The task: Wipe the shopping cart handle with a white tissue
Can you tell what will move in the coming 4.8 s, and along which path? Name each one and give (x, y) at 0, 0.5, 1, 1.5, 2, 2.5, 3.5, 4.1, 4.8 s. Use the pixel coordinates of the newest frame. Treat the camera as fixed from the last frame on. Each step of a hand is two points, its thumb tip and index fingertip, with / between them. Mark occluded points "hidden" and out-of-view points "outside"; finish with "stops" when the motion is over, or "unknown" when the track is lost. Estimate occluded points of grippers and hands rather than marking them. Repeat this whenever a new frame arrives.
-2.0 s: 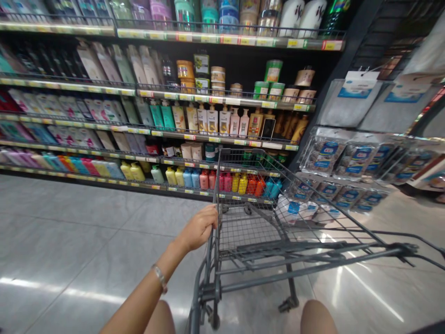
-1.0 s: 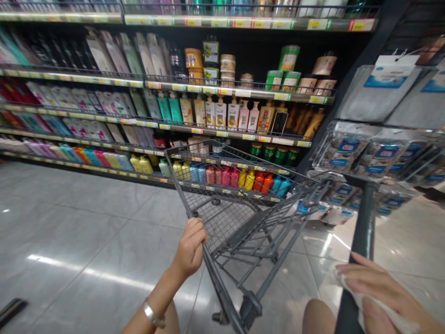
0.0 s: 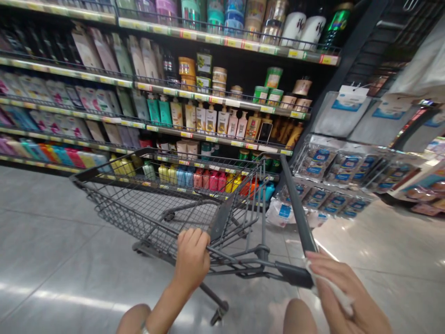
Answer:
grey wire shopping cart: (195, 212) (189, 214) (187, 218) (188, 220) (189, 219) (191, 221) (194, 221) (194, 220) (189, 219)
crumpled white tissue: (332, 289) (327, 284) (328, 273) (330, 264) (335, 262) (290, 273) (302, 268) (253, 268) (233, 256)
left hand: (201, 247)/(209, 251) (208, 254)/(215, 262) (215, 259)/(224, 261) (229, 261)/(232, 249) (239, 252)/(234, 249) (242, 248)/(237, 248) (242, 246)/(238, 244) (235, 247)/(235, 235) (213, 242)/(216, 236)
right hand: (320, 282)/(308, 273) (315, 274)/(307, 263) (231, 264)/(224, 254) (322, 256)/(317, 244) (334, 267)/(337, 246) (305, 280)/(298, 265) (294, 274)/(297, 263) (264, 275)/(248, 264) (243, 268)/(229, 255)

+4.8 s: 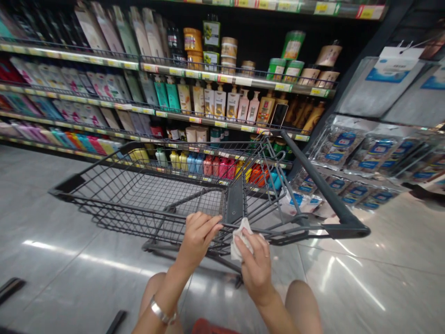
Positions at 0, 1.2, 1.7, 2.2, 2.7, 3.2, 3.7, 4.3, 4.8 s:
grey wire shopping cart: (196, 202) (201, 206) (200, 206) (203, 206) (202, 209) (201, 210) stops
crumpled white tissue: (241, 240) (322, 248) (291, 248) (290, 250) (300, 243) (293, 235) (268, 240) (287, 242) (267, 251)
left hand: (220, 226)/(223, 220) (233, 228)/(231, 229) (241, 226)/(239, 227) (241, 225)/(238, 225) (248, 225)/(245, 225) (253, 226)/(251, 223) stops
right hand: (251, 252)/(237, 240) (308, 244)/(321, 243) (286, 241)/(284, 239) (287, 245)/(286, 246) (292, 239)/(293, 238) (292, 231)/(294, 231) (265, 235)/(264, 234) (283, 241)/(280, 242) (265, 249)/(262, 249)

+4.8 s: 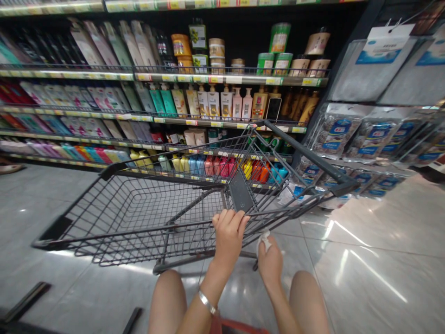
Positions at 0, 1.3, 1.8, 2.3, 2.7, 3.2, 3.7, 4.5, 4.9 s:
grey wire shopping cart: (196, 210) (191, 210) (189, 208) (186, 212) (185, 212) (186, 212) stops
crumpled white tissue: (265, 242) (272, 218) (219, 229) (235, 226) (276, 225) (244, 232) (225, 237) (258, 227) (198, 243)
left hand: (246, 216)/(245, 215) (208, 226)/(208, 220) (204, 226)/(205, 225) (204, 227)/(204, 225) (204, 233)/(204, 231) (203, 237)/(204, 236) (203, 234)/(202, 233) (203, 237)/(204, 236) (201, 239)/(204, 237)
right hand: (263, 240)/(260, 240) (279, 220)/(264, 208) (227, 226)/(217, 218) (246, 225)/(234, 219) (286, 225)/(273, 217) (245, 226)/(243, 227) (234, 239)/(228, 230) (268, 233)/(257, 217) (210, 249)/(198, 236)

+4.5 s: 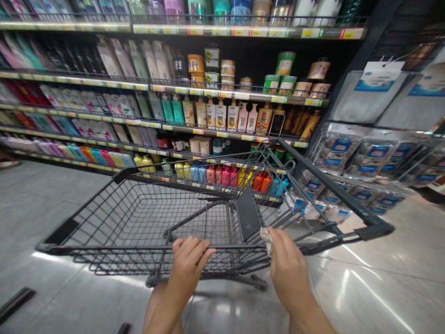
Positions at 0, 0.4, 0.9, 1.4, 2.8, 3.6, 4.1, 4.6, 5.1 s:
grey wire shopping cart: (196, 221) (198, 221) (197, 223) (200, 221) (221, 202) (223, 205) (225, 206) stops
crumpled white tissue: (266, 239) (208, 253) (256, 253) (278, 249) (290, 202) (296, 207) (301, 207) (299, 208) (296, 219)
left hand: (212, 247)/(212, 246) (209, 249)/(211, 247) (213, 247)/(212, 246) (221, 242)/(218, 242) (250, 214)/(243, 219) (251, 219)/(244, 222) (252, 219)/(245, 222) (251, 220)/(244, 224) (257, 217)/(251, 223)
right hand: (276, 247)/(266, 229) (219, 259)/(208, 246) (262, 273)/(248, 260) (284, 254)/(280, 241) (289, 205)/(288, 201) (296, 210)/(294, 204) (300, 210)/(296, 212) (298, 209)/(297, 206) (294, 222)/(293, 219)

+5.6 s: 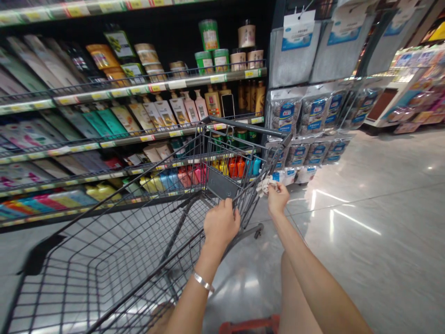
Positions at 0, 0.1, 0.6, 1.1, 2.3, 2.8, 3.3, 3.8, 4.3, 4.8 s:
crumpled white tissue: (266, 187) (264, 187) (259, 200) (273, 175) (257, 197) (260, 195) (246, 219) (255, 201) (248, 222) (256, 203)
right hand: (268, 185)/(270, 183) (267, 186)/(267, 184) (256, 197)/(254, 197) (271, 173)/(270, 176) (252, 200)/(252, 198) (257, 195)/(258, 196) (243, 220)/(243, 221) (249, 201)/(250, 201) (243, 220)/(244, 224) (251, 203)/(252, 202)

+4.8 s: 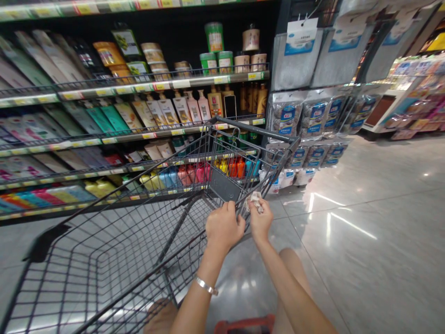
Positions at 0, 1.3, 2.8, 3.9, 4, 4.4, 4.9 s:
crumpled white tissue: (255, 201) (245, 217) (257, 204) (243, 215) (243, 217) (241, 223) (236, 229)
left hand: (237, 216)/(233, 212) (236, 218)/(234, 210) (227, 215)/(230, 207) (225, 219)/(225, 220) stops
right hand: (251, 202)/(252, 200) (239, 220)/(238, 218) (253, 202)/(255, 201) (241, 218)/(240, 215) (241, 220)/(240, 216) (238, 228)/(238, 225) (235, 231)/(235, 228)

